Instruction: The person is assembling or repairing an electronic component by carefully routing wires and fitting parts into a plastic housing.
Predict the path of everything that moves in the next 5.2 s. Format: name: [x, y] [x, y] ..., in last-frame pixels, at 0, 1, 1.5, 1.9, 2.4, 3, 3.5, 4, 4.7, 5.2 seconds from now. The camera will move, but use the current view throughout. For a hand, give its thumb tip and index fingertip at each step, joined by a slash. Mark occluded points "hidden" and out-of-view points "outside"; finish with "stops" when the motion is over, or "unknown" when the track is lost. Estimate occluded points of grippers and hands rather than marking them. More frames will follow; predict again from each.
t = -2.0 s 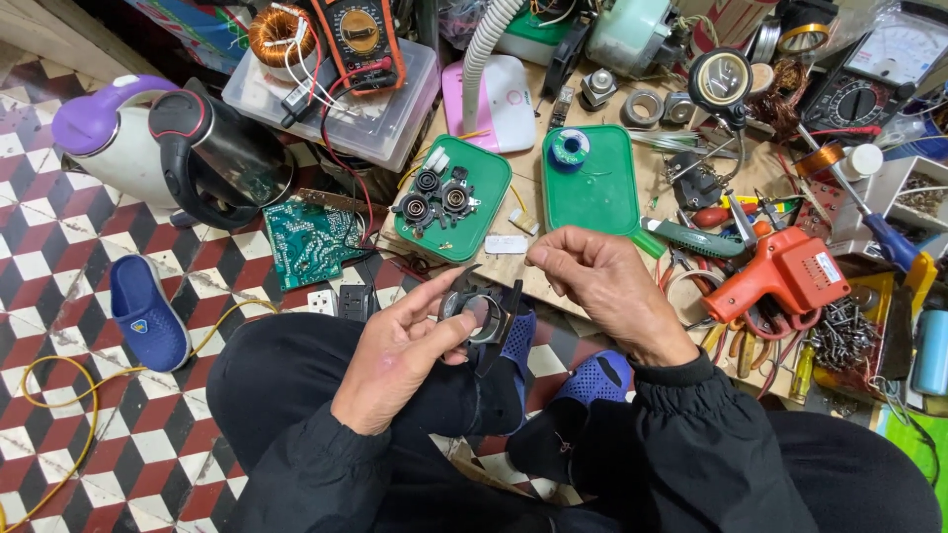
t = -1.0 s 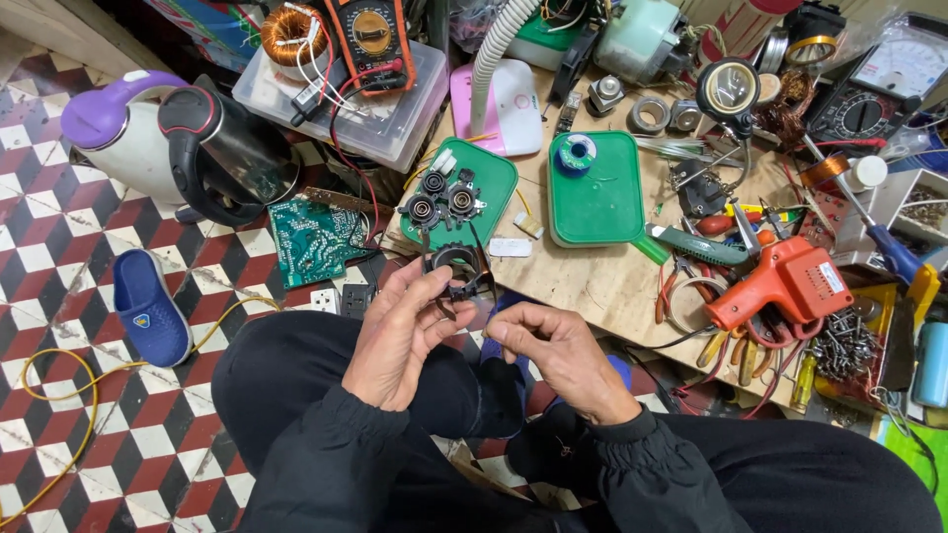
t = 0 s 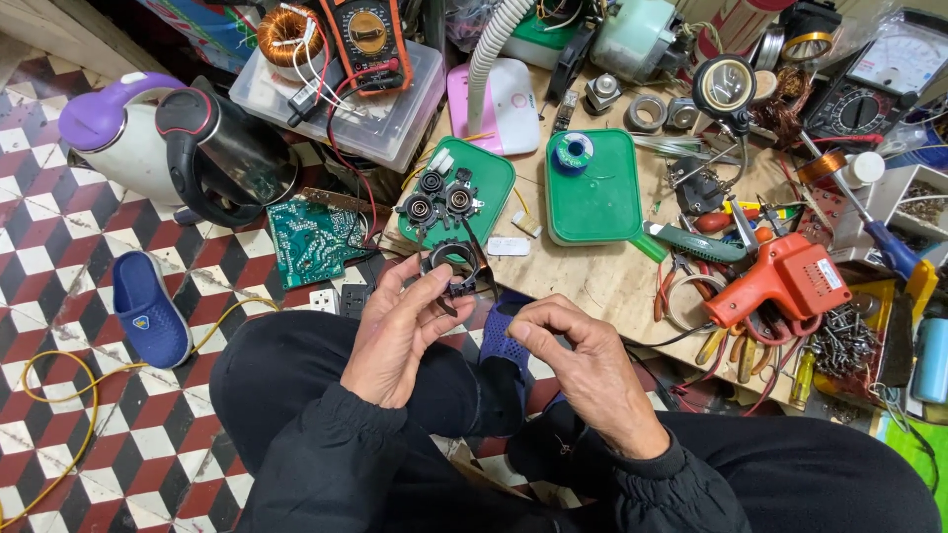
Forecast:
black plastic ring housing with copper wire coil: [455, 266] [502, 302] [512, 329] [514, 333] [513, 332] [473, 287] [469, 282] [466, 278] [452, 274] [455, 272]
left hand: [436, 278]/[437, 257] [478, 351]/[475, 287] [479, 366]/[500, 312] [495, 372]/[500, 302] [490, 372]/[498, 300] [459, 304]/[455, 281] [449, 298]/[455, 287] [448, 297]/[453, 284] [425, 283]/[440, 281] [431, 285]/[438, 285]
right hand: [518, 333]/[511, 336] [586, 327]/[567, 337] [604, 323]/[593, 339] [576, 275]/[564, 285] [549, 287]/[542, 296] [514, 343]/[509, 354] [520, 365]/[508, 376] [520, 363]/[514, 376] [508, 369]/[496, 378] [510, 364]/[500, 372]

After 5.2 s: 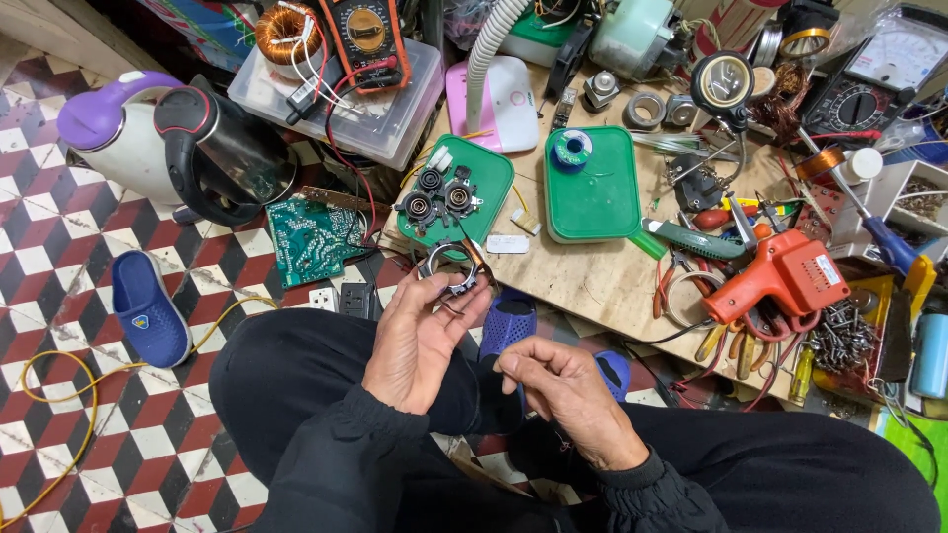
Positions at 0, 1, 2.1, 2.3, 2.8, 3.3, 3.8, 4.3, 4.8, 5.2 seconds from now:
black plastic ring housing with copper wire coil: [455, 269] [453, 260] [495, 248] [492, 243] [490, 240] [486, 246] [481, 249] [503, 261] [505, 263] [497, 260]
left hand: [431, 283]/[438, 282] [433, 279]/[443, 265] [477, 270]/[476, 239] [472, 266]/[470, 241] [472, 264]/[472, 246] [464, 263]/[476, 256] [460, 265]/[473, 257] [480, 274]/[495, 270] [484, 276]/[494, 268] [475, 272]/[491, 266]
right hand: [511, 361]/[501, 369] [526, 357]/[502, 339] [574, 325]/[566, 312] [571, 329]/[561, 317] [569, 322]/[560, 313] [579, 322]/[571, 310] [576, 323]/[567, 311] [576, 324]/[559, 312] [571, 332]/[551, 323] [563, 341]/[544, 329]

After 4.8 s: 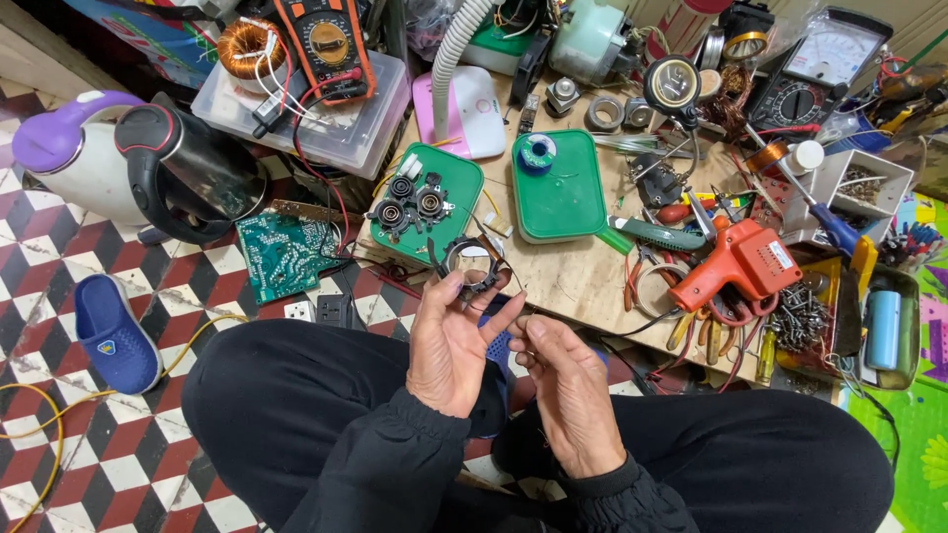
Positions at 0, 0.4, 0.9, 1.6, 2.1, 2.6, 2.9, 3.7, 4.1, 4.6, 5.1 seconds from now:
black plastic ring housing with copper wire coil: [472, 266] [465, 264] [436, 246] [441, 257] [447, 265] [454, 269] stops
left hand: [453, 281]/[462, 273] [444, 277]/[460, 270] [409, 264]/[425, 246] [412, 278]/[428, 262] [414, 282]/[433, 260] [419, 281]/[452, 276] [422, 283]/[455, 281] [424, 281]/[458, 276] [425, 280]/[456, 279] [431, 281]/[455, 277] [427, 282]/[442, 271]
right hand: [541, 330]/[521, 323] [534, 339]/[514, 330] [603, 327]/[602, 296] [512, 340]/[527, 293] [499, 355]/[500, 317] [509, 344]/[506, 308] [507, 347]/[489, 324] [508, 346]/[498, 347] [516, 339]/[501, 342] [495, 365]/[487, 341] [520, 339]/[507, 336]

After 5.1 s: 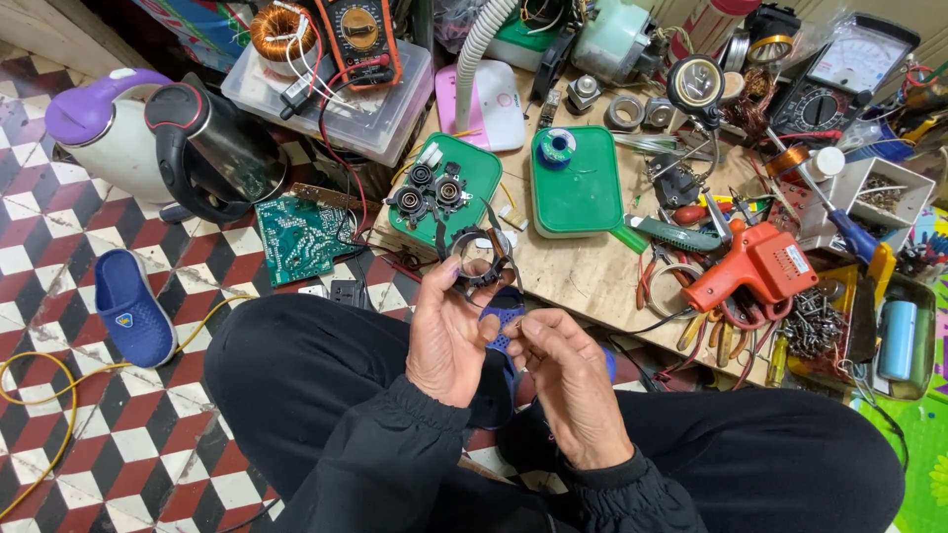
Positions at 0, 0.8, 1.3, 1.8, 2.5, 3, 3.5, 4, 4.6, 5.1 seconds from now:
black plastic ring housing with copper wire coil: [478, 256] [484, 262] [444, 227] [415, 175] [291, 126] [399, 215] [404, 187] [411, 149] [418, 152] [420, 151]
left hand: [448, 265]/[463, 256] [454, 269]/[472, 259] [410, 235]/[429, 220] [376, 183]/[395, 168] [236, 151]/[284, 118] [359, 243]/[381, 203] [374, 211]/[373, 160] [380, 167]/[385, 129] [389, 161]/[405, 141] [384, 158]/[407, 146]
right hand: [536, 326]/[523, 323] [537, 338]/[535, 332] [533, 385]/[512, 381] [498, 439]/[497, 411] [518, 423]/[533, 408] [435, 346]/[427, 246] [457, 312]/[466, 258] [460, 221]/[452, 227] [443, 220]/[432, 202] [474, 207]/[455, 213]

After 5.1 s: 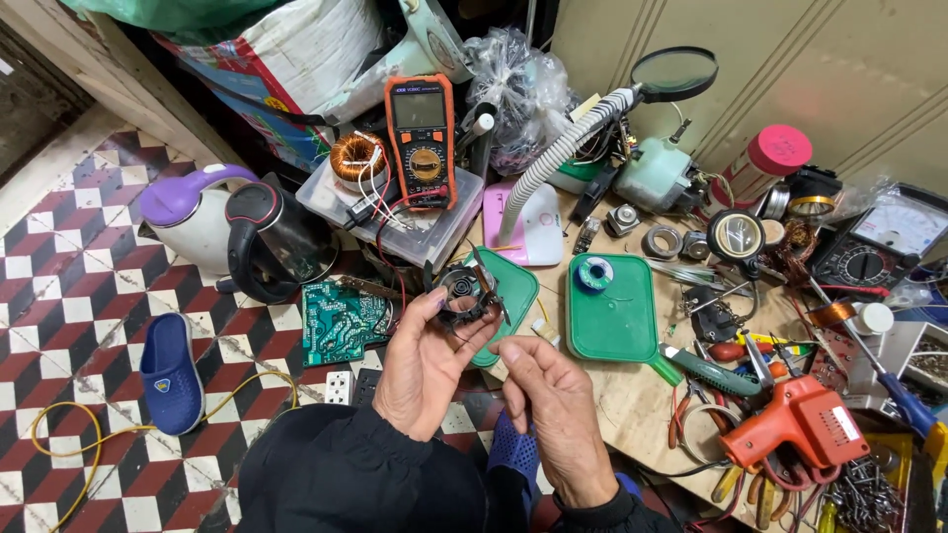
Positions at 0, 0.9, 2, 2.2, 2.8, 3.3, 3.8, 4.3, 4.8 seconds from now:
black plastic ring housing with copper wire coil: [467, 293] [465, 308] [524, 350] [534, 360] [549, 408] [543, 399] [529, 376] stops
left hand: [434, 298]/[455, 286] [435, 309]/[459, 302] [514, 396]/[503, 332] [518, 404]/[512, 344] [533, 429]/[534, 371] [531, 405]/[534, 366] [515, 386]/[510, 354] [508, 385]/[506, 350] [505, 393]/[510, 348]
right hand: [512, 351]/[492, 353] [523, 378]/[508, 378] [598, 390]/[579, 397] [600, 397]/[585, 404] [613, 362]/[604, 369] [570, 381]/[558, 385] [559, 410]/[549, 419] [556, 439]/[541, 444] [556, 447]/[540, 450]

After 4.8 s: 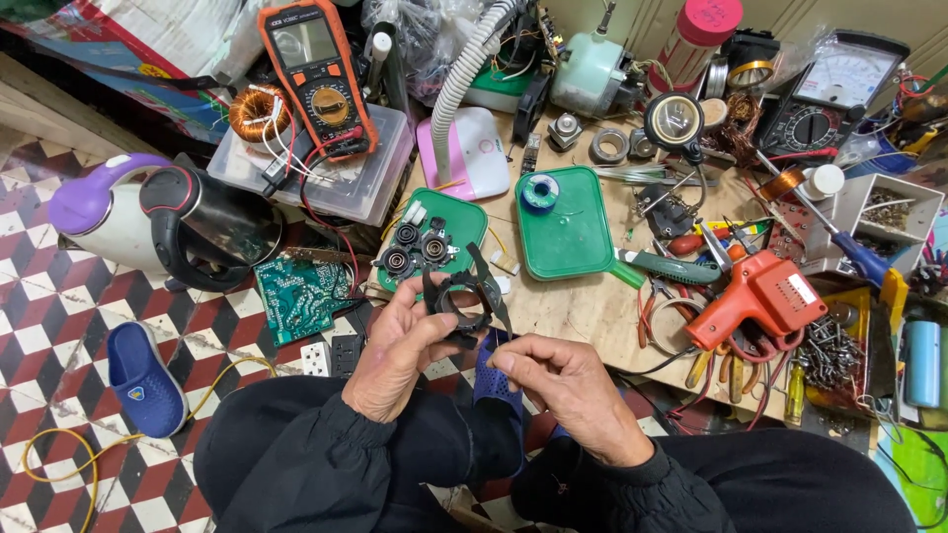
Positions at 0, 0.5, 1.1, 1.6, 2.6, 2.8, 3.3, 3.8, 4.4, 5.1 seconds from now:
black plastic ring housing with copper wire coil: [465, 301] [466, 301] [465, 301] [475, 310] [491, 326] [475, 315] [447, 291] [461, 300] [487, 318] [473, 309]
left hand: [446, 322]/[447, 277] [452, 332]/[446, 277] [455, 323]/[446, 280] [467, 328]/[459, 284] [478, 342]/[474, 286] [459, 316]/[462, 280] [422, 298]/[434, 285] [446, 299]/[442, 282] [478, 323]/[472, 286] [451, 307]/[457, 284]
right hand: [506, 363]/[492, 370] [506, 363]/[492, 370] [516, 356]/[504, 363] [542, 323]/[530, 336] [529, 277]/[522, 286] [504, 307]/[501, 320] [498, 347]/[484, 359] [513, 318]/[501, 331] [527, 263]/[523, 278] [506, 306]/[504, 320]

